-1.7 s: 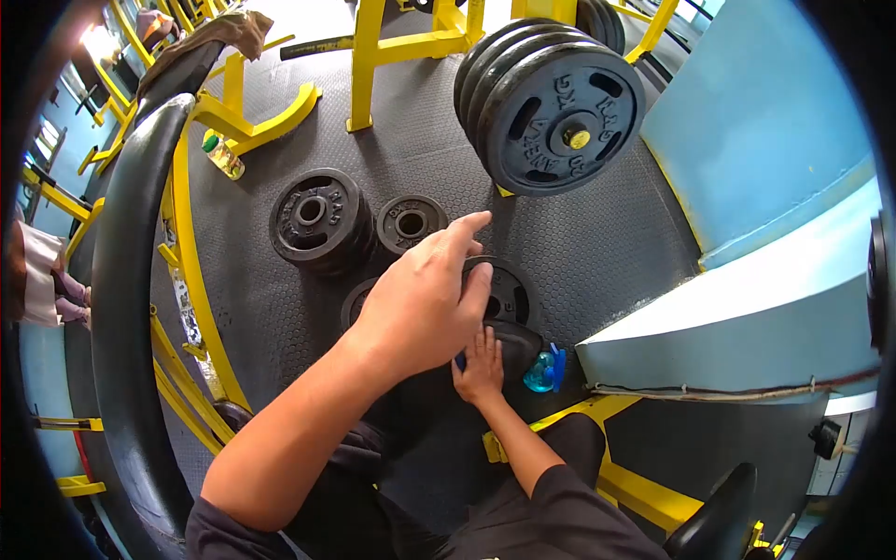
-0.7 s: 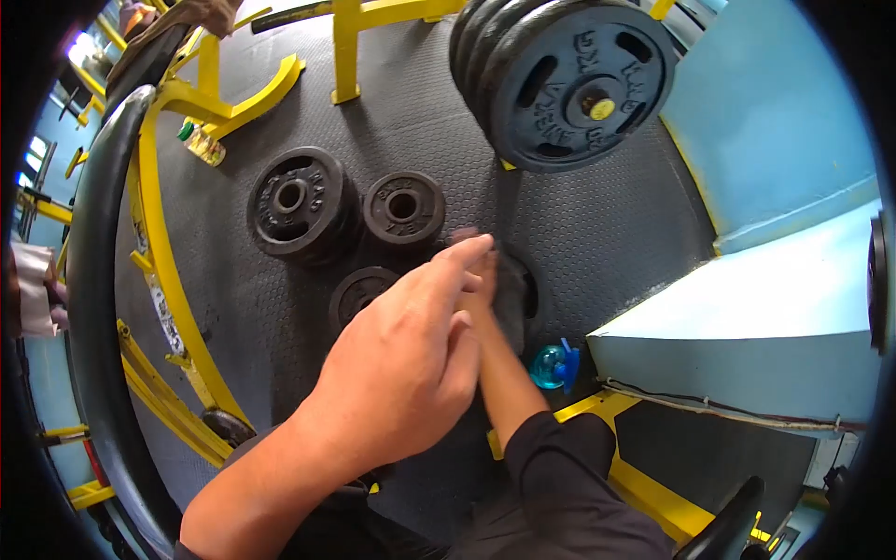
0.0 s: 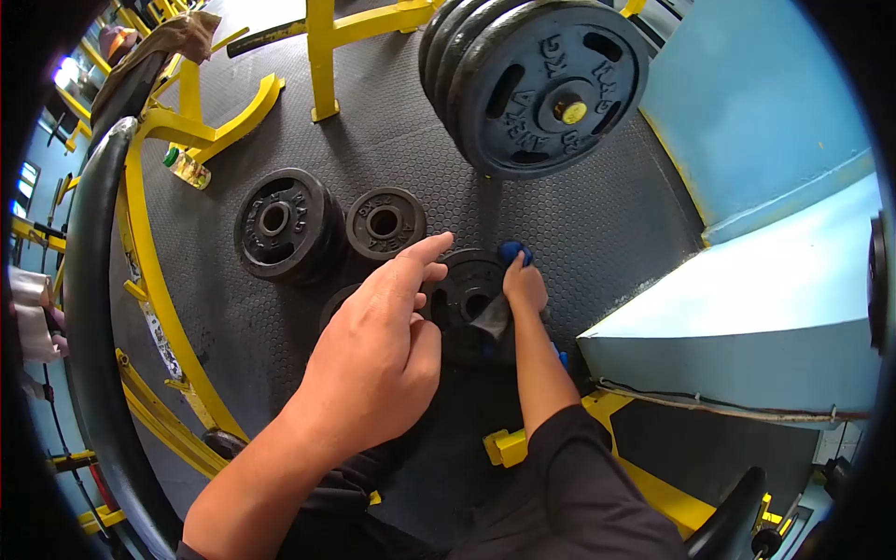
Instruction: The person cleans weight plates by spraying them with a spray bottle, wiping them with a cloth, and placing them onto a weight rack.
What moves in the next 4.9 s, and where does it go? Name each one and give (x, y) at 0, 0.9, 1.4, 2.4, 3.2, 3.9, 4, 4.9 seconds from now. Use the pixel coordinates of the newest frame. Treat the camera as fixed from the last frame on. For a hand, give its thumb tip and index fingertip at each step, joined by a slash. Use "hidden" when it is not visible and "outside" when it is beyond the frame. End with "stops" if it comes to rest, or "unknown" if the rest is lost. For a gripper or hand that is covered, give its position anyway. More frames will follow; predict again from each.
black weight plate: (476, 304) (476, 304) (477, 305) (526, 381) (442, 320) (428, 329) (423, 339) (438, 331)
blue and gray cloth: (507, 294) (504, 346) (486, 424) (545, 389) (419, 319) (453, 301) (450, 302) (454, 359)
left hand: (410, 322)/(442, 243) (437, 330)/(461, 279) (437, 337)/(441, 320) (541, 395)/(495, 378) (364, 320)/(398, 313) (372, 317)/(400, 331) (370, 321)/(399, 330) (380, 332)/(410, 348)
right hand: (520, 258)/(523, 272) (468, 379)/(453, 354) (501, 404)/(508, 387) (579, 400)/(574, 385) (386, 332)/(381, 298) (442, 299)/(462, 276) (411, 296)/(433, 264) (444, 368)/(456, 334)

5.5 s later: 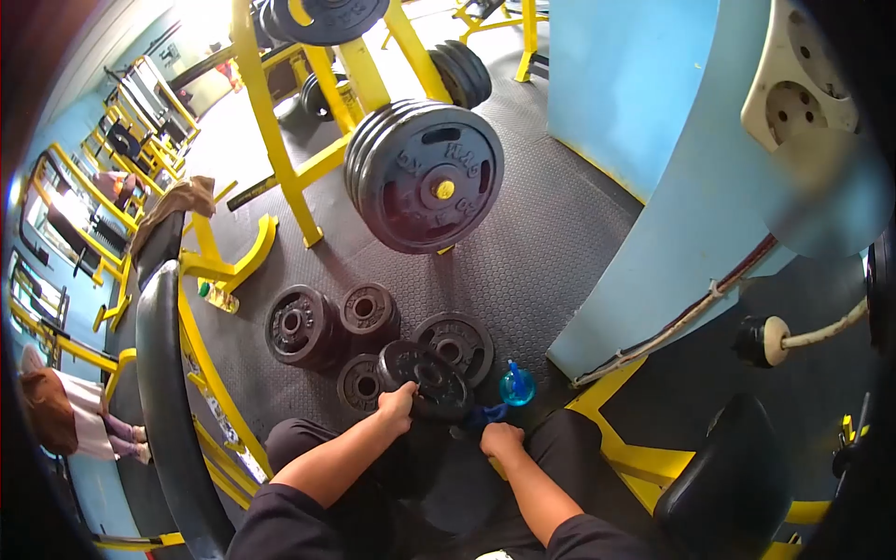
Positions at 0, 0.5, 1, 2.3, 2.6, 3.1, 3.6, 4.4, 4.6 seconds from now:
black weight plate: (427, 379) (431, 374) (379, 437) outside outside outside outside outside (343, 12)
left hand: (416, 384)/(413, 390) (439, 368)/(425, 372) (381, 417)/(376, 424) unknown
right hand: (489, 444)/(492, 439) (464, 439)/(464, 441) (452, 515)/(460, 518) outside outside outside outside outside outside

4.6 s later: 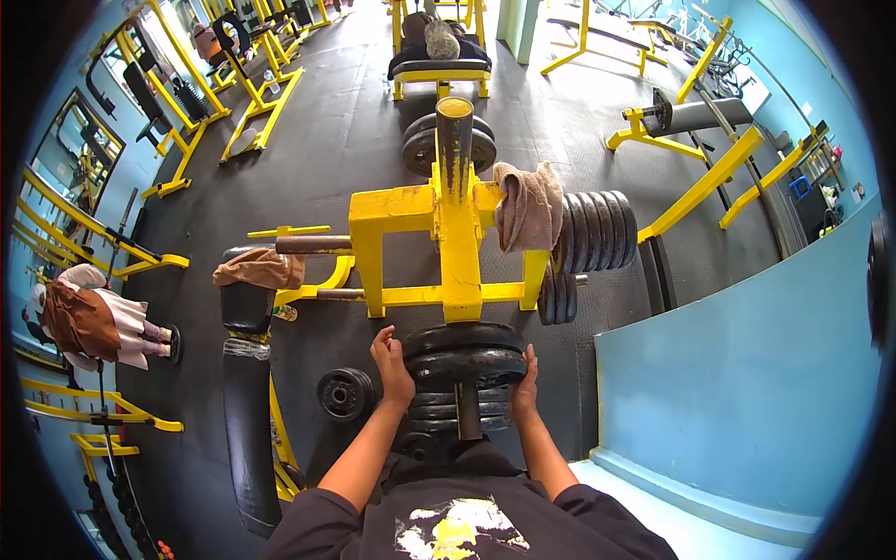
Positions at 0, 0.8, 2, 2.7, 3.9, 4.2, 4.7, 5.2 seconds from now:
blue spray bottle: (431, 502) (431, 502) (431, 502) (431, 502) (410, 506) (407, 513) (410, 501) (407, 500)
left hand: (393, 342)/(392, 328) (337, 437)/(338, 447) (294, 473)/(292, 470) (383, 503)/(383, 496) (399, 516)/(412, 496) (398, 523)/(412, 501) (395, 491)/(392, 477) (394, 485)/(391, 472)
right hand: (538, 360)/(527, 347) (507, 447)/(506, 459) outside (413, 534)/(423, 531) (413, 506)/(422, 497) (404, 513)/(418, 502) (411, 490)/(414, 488) (407, 490)/(412, 490)

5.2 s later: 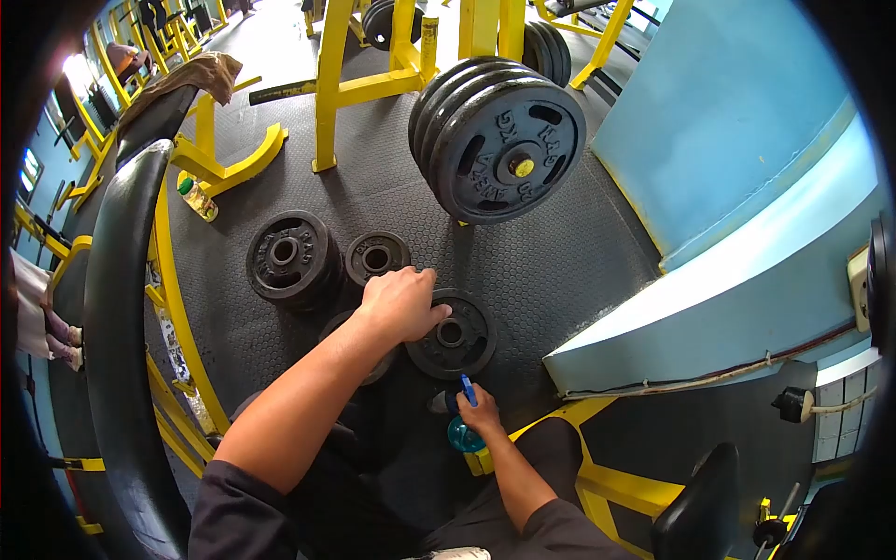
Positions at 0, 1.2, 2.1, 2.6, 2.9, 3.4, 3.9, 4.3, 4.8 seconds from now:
blue and gray cloth: (444, 403) (483, 408) (498, 353) (466, 361) (473, 336) (472, 317) (449, 328) (461, 337) (479, 314)
blue spray bottle: (466, 424) (518, 375) stops
left hand: (445, 310)/(425, 283) (461, 410)/(465, 402) (453, 274)/(442, 240) (416, 258)/(403, 231) (426, 260)/(414, 237) (417, 263)/(404, 238) (402, 271)/(390, 248) unknown
right hand: (461, 394)/(467, 395) (512, 369)/(535, 360) (466, 376)/(477, 356) (413, 367)/(422, 340) (430, 323)/(444, 300) (470, 323)/(495, 311) (399, 337)/(403, 307) (414, 361)/(401, 332) (464, 312)/(485, 305)

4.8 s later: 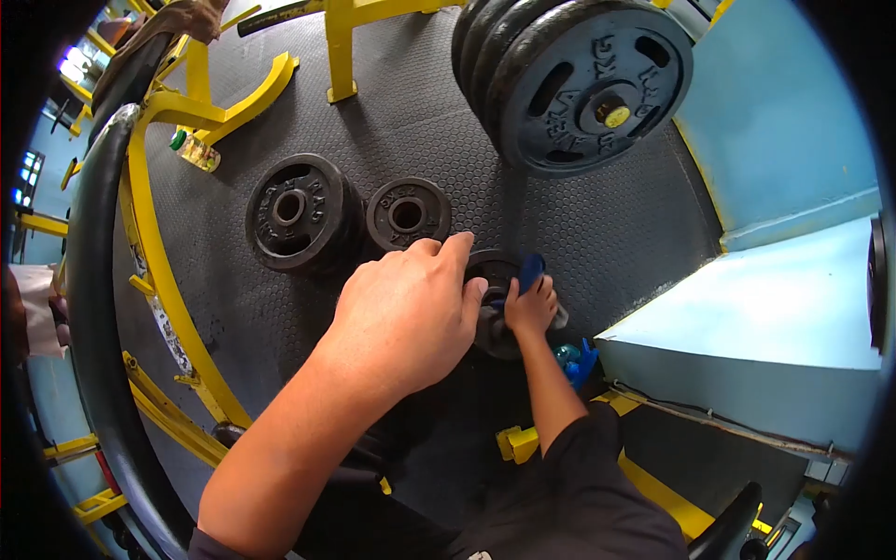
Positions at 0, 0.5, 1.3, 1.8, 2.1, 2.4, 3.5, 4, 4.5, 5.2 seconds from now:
black weight plate: (496, 300) (496, 300) (498, 304) (502, 301) (511, 275) (529, 277) (504, 302) (524, 301) (516, 298) (520, 322)
blue and gray cloth: (532, 287) (489, 327) (500, 407) (506, 359) (540, 335) (547, 351) (515, 303) (531, 310) (533, 272) (550, 354)
left hand: (473, 286)/(453, 241) (499, 298)/(484, 255) (456, 300)/(460, 283) (449, 292)/(452, 288) (456, 304)/(460, 293) (505, 339)/(506, 320) (445, 273)/(468, 287) (471, 255)/(494, 285) (459, 259)/(481, 271) (513, 326)/(477, 311)
right hand: (514, 282)/(539, 274) (441, 342)/(434, 313) (497, 410)/(487, 389) (498, 363)/(492, 360) (531, 343)/(534, 326) (530, 359)/(526, 352) (466, 342)/(470, 306) (498, 323)/(488, 321) (499, 266)/(504, 244) (518, 382)/(542, 358)

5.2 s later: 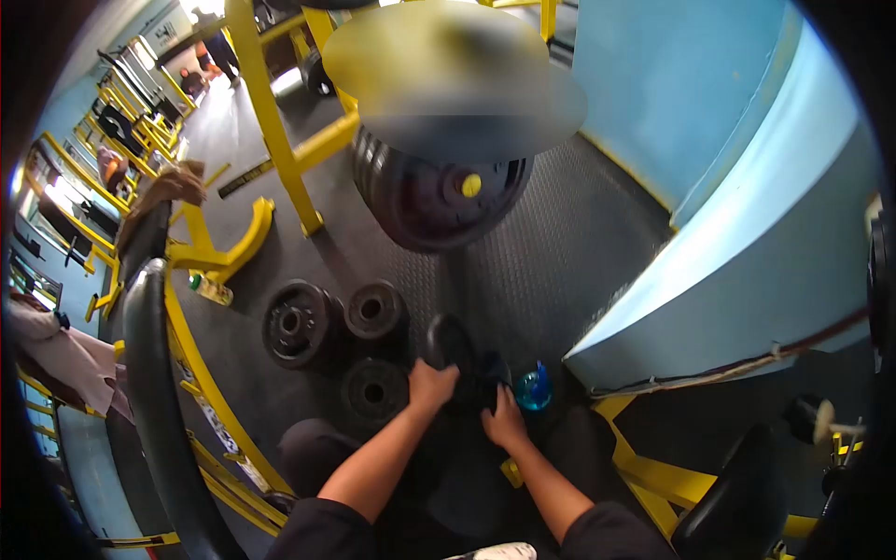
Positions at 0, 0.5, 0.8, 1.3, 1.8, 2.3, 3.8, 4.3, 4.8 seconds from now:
black weight plate: (451, 358) (439, 354) (401, 428) hidden hidden hidden hidden (39, 250) (75, 155)
left hand: (453, 364)/(429, 362) (456, 366)/(453, 371) (425, 434)/(411, 438) unknown
right hand: (484, 410)/(503, 387) (445, 490)/(454, 480) outside unknown

